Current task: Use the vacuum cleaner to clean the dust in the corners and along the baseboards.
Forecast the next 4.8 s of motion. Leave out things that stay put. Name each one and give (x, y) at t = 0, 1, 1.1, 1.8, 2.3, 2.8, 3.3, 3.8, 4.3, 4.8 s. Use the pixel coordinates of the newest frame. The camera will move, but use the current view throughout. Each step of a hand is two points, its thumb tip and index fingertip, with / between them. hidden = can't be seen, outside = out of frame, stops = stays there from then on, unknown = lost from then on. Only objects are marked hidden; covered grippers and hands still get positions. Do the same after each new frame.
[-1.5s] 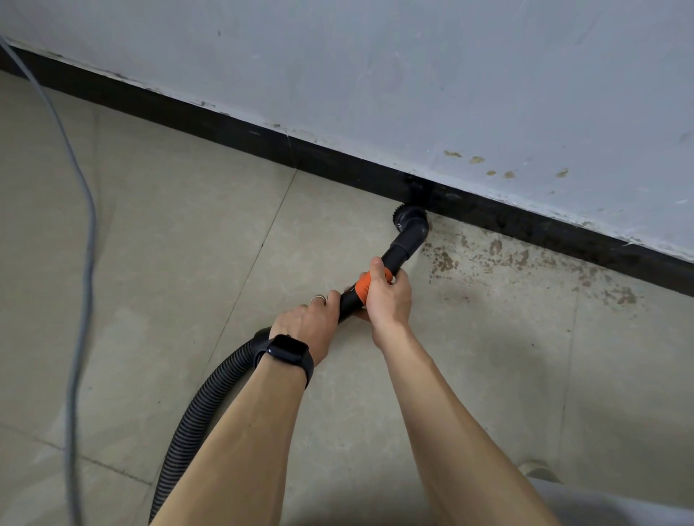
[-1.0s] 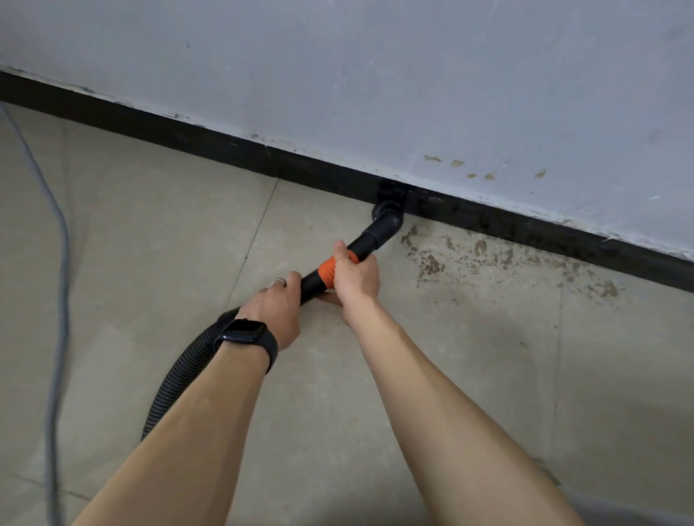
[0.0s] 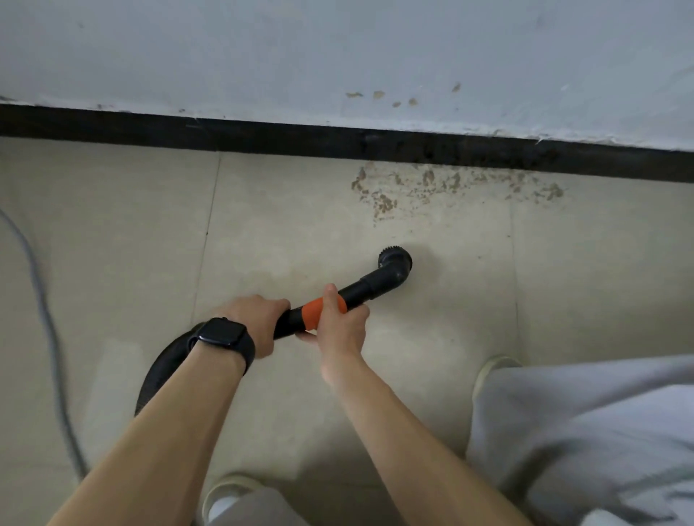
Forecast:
black vacuum hose with orange collar and brush nozzle: (312, 313) (310, 278) (310, 274) (303, 260) (311, 247) (324, 235) (313, 226) (303, 285) (336, 290) (327, 276)
left hand: (265, 331)/(280, 318) (263, 309)/(271, 287) (265, 307)/(273, 284) (261, 297)/(266, 273) (268, 283)/(275, 259) (283, 270)/(289, 245) (275, 261)/(279, 239) (259, 311)/(270, 286) (289, 314)/(302, 291) (283, 303)/(293, 282)
right hand: (329, 285)/(340, 300) (317, 249)/(330, 259) (319, 244)/(331, 255) (310, 232)/(320, 243) (318, 220)/(326, 233) (328, 209)/(337, 221) (314, 198)/(326, 211) (315, 259)/(327, 271) (352, 264)/(361, 277) (342, 249)/(351, 260)

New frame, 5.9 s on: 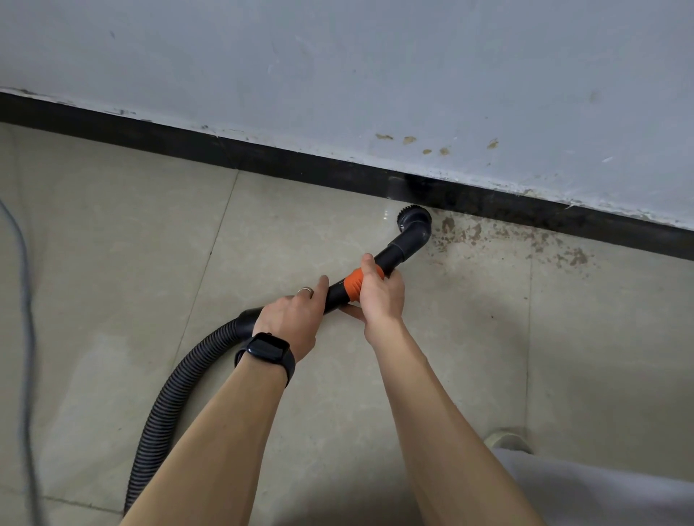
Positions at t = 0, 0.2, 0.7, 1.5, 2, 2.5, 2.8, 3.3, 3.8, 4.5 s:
black vacuum hose with orange collar and brush nozzle: (354, 284) (354, 277) (344, 266) (336, 327) (341, 367) (357, 327) (374, 309) (379, 295) (376, 276) (385, 280)
left hand: (308, 311)/(323, 269) (308, 307)/(322, 272) (297, 300)/(313, 267) (276, 349)/(305, 314) (256, 396)/(295, 361) (303, 349)/(330, 301) (323, 333)/(349, 280) (332, 326)/(355, 271) (329, 315)/(351, 265) (343, 315)/(359, 285)
right hand: (367, 256)/(370, 267) (368, 249)/(371, 262) (358, 239)/(366, 256) (358, 300)/(362, 320) (367, 346)/(372, 362) (377, 302)/(382, 319) (384, 282)/(390, 296) (384, 276)/(392, 286) (386, 256)/(395, 269) (394, 261)/(400, 275)

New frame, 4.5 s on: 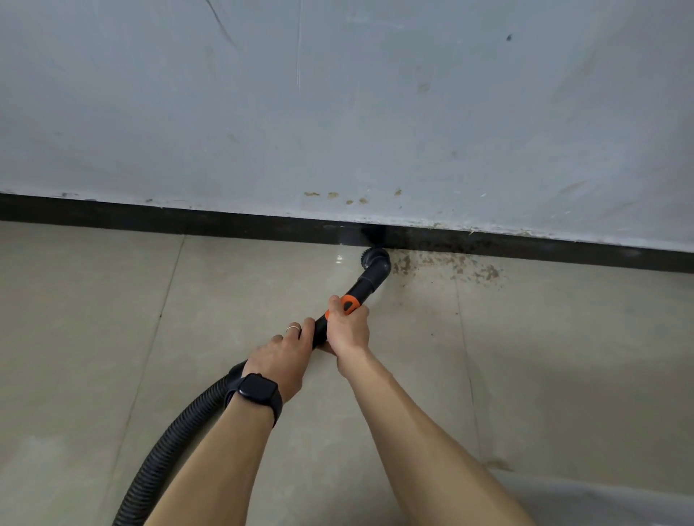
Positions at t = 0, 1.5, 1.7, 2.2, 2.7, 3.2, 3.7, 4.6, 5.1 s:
black vacuum hose with orange collar and brush nozzle: (330, 314) (347, 337) (349, 331) (348, 320) (371, 322) (370, 314) (367, 319) (384, 408) (386, 372)
left hand: (294, 353)/(307, 323) (313, 367)/(320, 343) (319, 359)/(324, 335) (319, 351)/(322, 327) (340, 354)/(339, 338) (360, 351)/(352, 325) (348, 348)/(338, 347) (344, 428)/(337, 416) (347, 393)/(342, 384)
right hand: (335, 296)/(343, 308) (353, 318)/(358, 328) (354, 312)/(359, 322) (353, 300)/(359, 312) (356, 304)/(369, 315) (374, 293)/(373, 306) (369, 288)/(373, 299) (400, 374)/(398, 383) (398, 337)/(397, 346)

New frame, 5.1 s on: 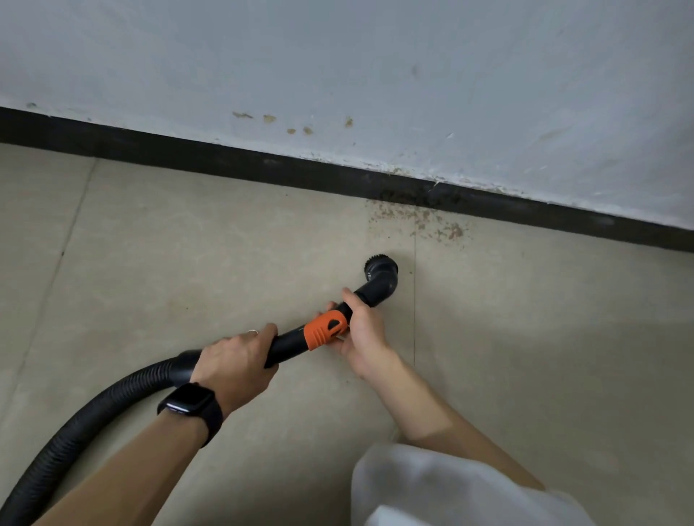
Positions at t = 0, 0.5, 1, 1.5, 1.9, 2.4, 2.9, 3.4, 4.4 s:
black vacuum hose with orange collar and brush nozzle: (320, 331) (316, 306) (318, 294) (330, 273) (325, 263) (236, 267) (293, 292) (326, 363) (345, 298)
left hand: (273, 351)/(268, 342) (288, 337)/(271, 316) (295, 322)/(276, 307) (305, 302)/(288, 280) (295, 295)/(279, 274) (213, 305)/(191, 288) (267, 324)/(248, 306) (292, 387)/(276, 364) (324, 325)/(300, 313)
right hand: (339, 295)/(337, 304) (333, 267)/(333, 279) (333, 255)/(336, 272) (346, 238)/(345, 252) (340, 230)/(338, 241) (249, 225)/(249, 240) (310, 253)/(310, 268) (352, 328)/(347, 340) (363, 260)/(359, 271)

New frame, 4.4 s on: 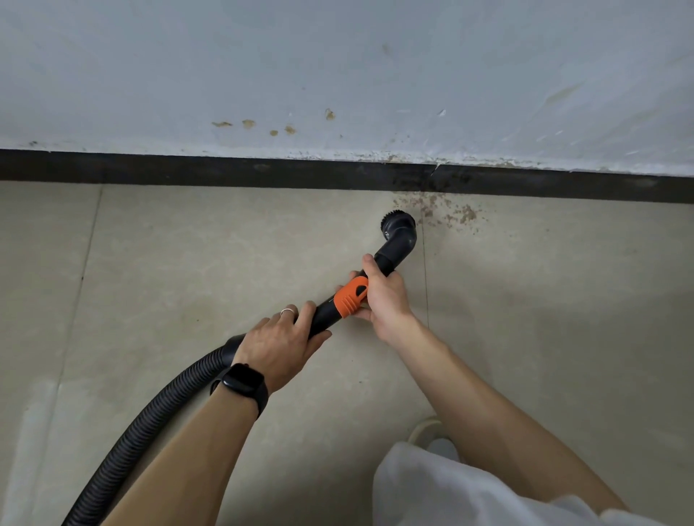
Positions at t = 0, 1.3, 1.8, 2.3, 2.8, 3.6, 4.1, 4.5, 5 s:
black vacuum hose with orange collar and brush nozzle: (348, 298) (287, 265) (320, 292) (359, 349) (371, 313) (381, 278) (383, 264) (375, 252) (332, 296)
left hand: (326, 329)/(303, 317) (267, 298)/(246, 291) (301, 327)/(279, 315) (330, 378)/(310, 361) (349, 341)/(325, 331) (364, 306)/(340, 291) (368, 291)/(345, 279) (360, 277)/(336, 274) (313, 321)/(289, 310)
right hand: (364, 257)/(362, 269) (296, 221)/(303, 239) (333, 249)/(339, 264) (381, 310)/(379, 324) (390, 275)/(388, 287) (397, 235)/(395, 252) (404, 227)/(406, 244) (394, 217)/(397, 234) (354, 258)/(358, 274)

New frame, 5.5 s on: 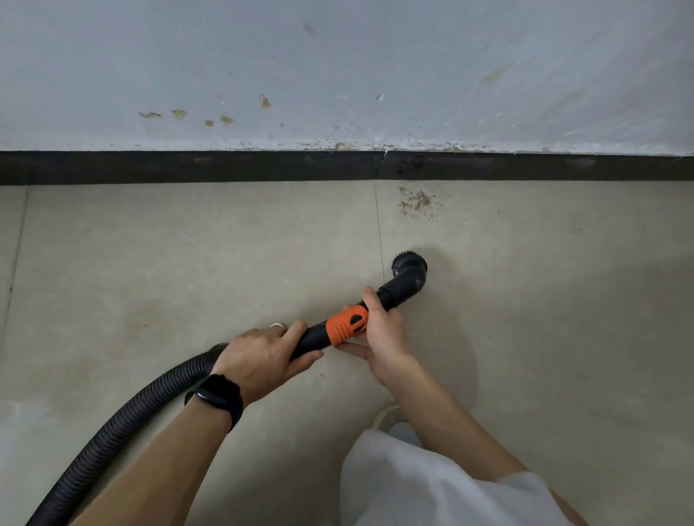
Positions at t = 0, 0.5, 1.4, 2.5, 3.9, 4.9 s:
black vacuum hose with orange collar and brush nozzle: (343, 325) (353, 294) (361, 256) (326, 276) (382, 274) (410, 248)
left hand: (316, 348)/(294, 338) (331, 314)/(305, 308) (345, 278)/(319, 270) (309, 302)/(284, 292) (369, 296)/(342, 289) (397, 269)/(370, 257)
right hand: (363, 289)/(358, 306) (371, 256)/(367, 269) (376, 222)/(377, 237) (345, 240)/(348, 256) (399, 235)/(396, 249) (427, 213)/(422, 227)

